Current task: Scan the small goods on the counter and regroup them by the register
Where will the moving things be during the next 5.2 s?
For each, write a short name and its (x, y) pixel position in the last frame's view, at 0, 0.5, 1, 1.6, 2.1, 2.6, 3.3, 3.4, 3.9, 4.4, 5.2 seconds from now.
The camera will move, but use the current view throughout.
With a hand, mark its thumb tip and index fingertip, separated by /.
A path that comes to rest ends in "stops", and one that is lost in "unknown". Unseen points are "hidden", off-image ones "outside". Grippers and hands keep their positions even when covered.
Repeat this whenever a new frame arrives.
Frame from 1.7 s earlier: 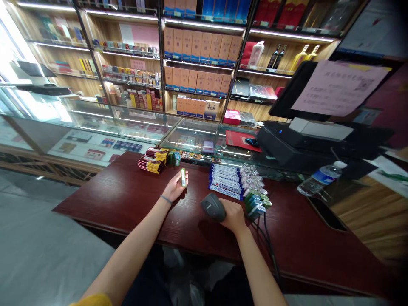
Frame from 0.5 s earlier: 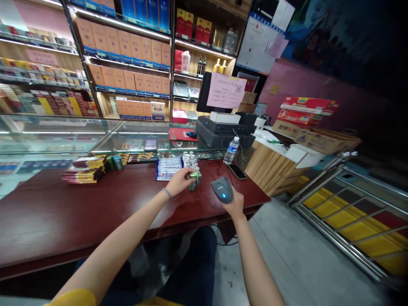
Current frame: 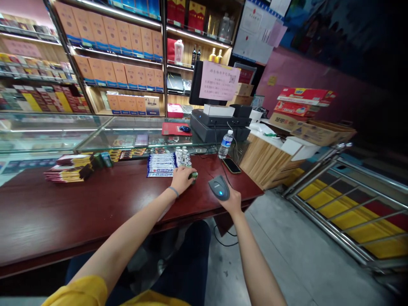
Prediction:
gray handheld barcode scanner: (219, 189) (219, 189) (203, 188) (156, 188) (149, 185) (150, 185) (149, 188) (147, 189) (144, 195) (147, 191) (193, 189)
blue-green mint tin: (106, 160) (106, 160) (106, 160) (106, 160) (106, 160) (108, 160) (111, 170) (113, 172) (113, 173) (114, 174) (164, 177)
left hand: (194, 178)/(197, 173) (191, 179)/(193, 173) (164, 171)/(165, 168) (94, 176)/(95, 172) (103, 167)/(99, 157) (112, 163)/(106, 154) (105, 169)/(107, 167) (110, 171)/(108, 167) (111, 171)/(107, 169) (113, 171)/(114, 172) (169, 180)/(163, 176)
right hand: (218, 193)/(221, 182) (218, 193)/(221, 184) (204, 192)/(206, 183) (159, 190)/(159, 182) (153, 185)/(151, 178) (155, 185)/(152, 178) (153, 188)/(151, 181) (151, 190)/(150, 182) (149, 196)/(146, 188) (150, 193)/(148, 185) (193, 193)/(195, 181)

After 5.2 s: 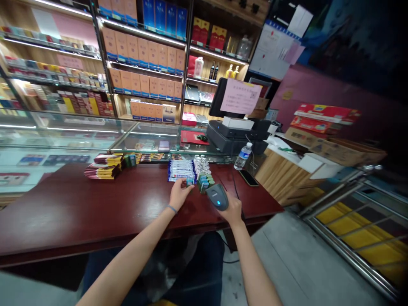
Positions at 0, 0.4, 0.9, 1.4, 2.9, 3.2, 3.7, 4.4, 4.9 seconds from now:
gray handheld barcode scanner: (217, 197) (229, 202) (228, 203) (218, 202) (182, 194) (181, 194) (179, 196) stops
blue-green mint tin: (189, 183) (206, 191) stops
blue-green mint tin: (133, 161) (133, 161) (133, 161) (133, 161) (134, 159) (137, 161) (149, 178) (152, 180) (152, 180)
left hand: (193, 186)/(188, 182) (209, 194)/(204, 191) (209, 194)/(203, 189) (198, 193)/(191, 183) (135, 161)/(137, 156) (143, 160)/(141, 156) (145, 173)/(151, 171) (148, 172)/(155, 171) (150, 175)/(155, 173)
right hand: (217, 201)/(220, 190) (229, 206)/(232, 197) (228, 207)/(231, 197) (217, 204)/(220, 196) (186, 194)/(184, 186) (185, 195)/(184, 186) (182, 197)/(182, 188) stops

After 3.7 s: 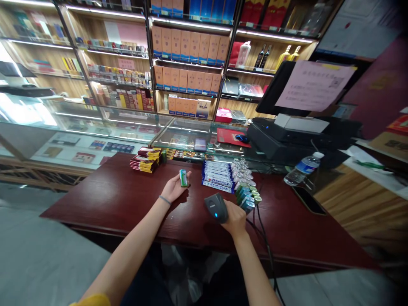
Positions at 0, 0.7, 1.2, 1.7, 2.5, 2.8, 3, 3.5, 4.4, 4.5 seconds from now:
gray handheld barcode scanner: (217, 208) (216, 210) (216, 210) (213, 214) (244, 224) (247, 225) (246, 224) (230, 221) (212, 197) (212, 197)
blue-green mint tin: (184, 178) (186, 181) (186, 181) (186, 179) (231, 186) (235, 188) stops
left hand: (181, 174)/(187, 172) (184, 173)/(191, 173) (185, 176)/(190, 175) (184, 175)/(189, 173) (231, 191)/(231, 184) (235, 191)/(236, 185) (236, 193)/(237, 185) (189, 175)/(187, 169) (171, 159)/(170, 151) (171, 159)/(171, 153)
right hand: (220, 210)/(221, 200) (220, 212)/(220, 202) (220, 212)/(220, 201) (216, 216)/(215, 206) (246, 226)/(246, 214) (249, 228)/(249, 215) (249, 228)/(249, 214) (234, 222)/(232, 211) (215, 200)/(214, 189) (215, 200)/(214, 190)

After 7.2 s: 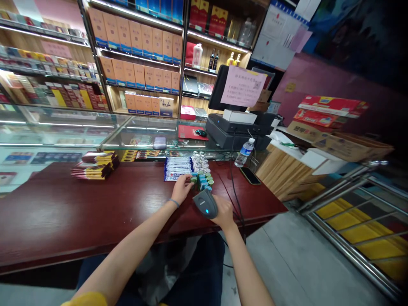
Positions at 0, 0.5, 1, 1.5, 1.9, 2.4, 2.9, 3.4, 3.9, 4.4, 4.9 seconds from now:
gray handheld barcode scanner: (207, 205) (205, 204) (182, 197) (165, 185) (163, 184) (162, 188) (160, 187) (159, 191) (164, 188) stops
red and yellow snack packet: hidden hidden hidden (84, 174) (87, 170) (98, 166) (128, 168) (129, 169) (142, 163) (154, 164) (154, 163)
left hand: (194, 184)/(193, 177) (191, 184)/(187, 175) (132, 175)/(128, 169) (94, 177)/(86, 172) (88, 177)/(89, 164) (90, 172)/(89, 166) (130, 171)/(128, 169) (131, 171)/(128, 166) (139, 168)/(136, 164) (154, 168)/(153, 165) (150, 169)/(151, 163)
right hand: (208, 207)/(208, 197) (207, 206)/(207, 196) (183, 199)/(183, 189) (167, 188)/(167, 178) (164, 187)/(164, 178) (164, 190)/(164, 179) (162, 190)/(162, 180) (162, 192)/(162, 185) (166, 191)/(166, 181) stops

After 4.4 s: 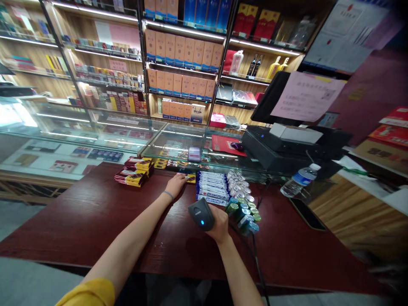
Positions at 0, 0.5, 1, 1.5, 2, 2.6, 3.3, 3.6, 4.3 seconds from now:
gray handheld barcode scanner: (202, 215) (202, 216) (201, 214) (199, 212) (199, 210) (190, 209) (197, 208) (199, 208) (200, 206)
red and yellow snack packet: hidden hidden (132, 175) (127, 178) (169, 181) (168, 180) (168, 173) (182, 176) (188, 178)
left hand: (187, 183)/(187, 180) (184, 184)/(186, 178) (128, 184)/(133, 171) (126, 184)/(131, 177) (167, 185)/(165, 185) (168, 185)/(166, 182) (169, 178)/(165, 175) (181, 179)/(183, 177) (187, 186)/(189, 179)
right hand: (203, 217)/(204, 206) (203, 217)/(204, 207) (204, 216)/(204, 204) (202, 216)/(203, 204) (200, 214)/(203, 203) (195, 213)/(195, 204) (200, 213)/(201, 201) stops

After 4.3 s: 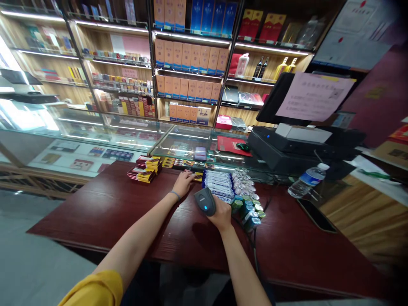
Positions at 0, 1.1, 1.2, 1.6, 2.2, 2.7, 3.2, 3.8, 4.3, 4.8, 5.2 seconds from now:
gray handheld barcode scanner: (205, 201) (205, 202) (205, 202) (204, 202) (201, 204) (203, 204) (206, 203) (207, 202) (206, 203) (199, 203) (190, 207)
red and yellow snack packet: (140, 174) (140, 173) (147, 168) (172, 174) (172, 174) (173, 174) (179, 167) (196, 175) (195, 175) (191, 175) (191, 175)
left hand: (193, 183)/(195, 177) (142, 176)/(142, 171) (146, 172)/(145, 170) (172, 178)/(169, 177) (173, 178)/(169, 176) (173, 179)/(169, 178) (180, 171)/(179, 168) (193, 180)/(197, 178) (194, 180)/(196, 176) (140, 178)/(145, 172) (140, 183)/(147, 175)
right hand: (207, 206)/(209, 195) (206, 205)/(207, 195) (206, 205)/(208, 195) (206, 206)/(207, 195) (204, 210)/(203, 200) (204, 208)/(205, 196) (207, 208)/(209, 195) (208, 207)/(210, 194) (209, 207)/(210, 194) (203, 207)/(203, 196) (195, 210)/(195, 199)

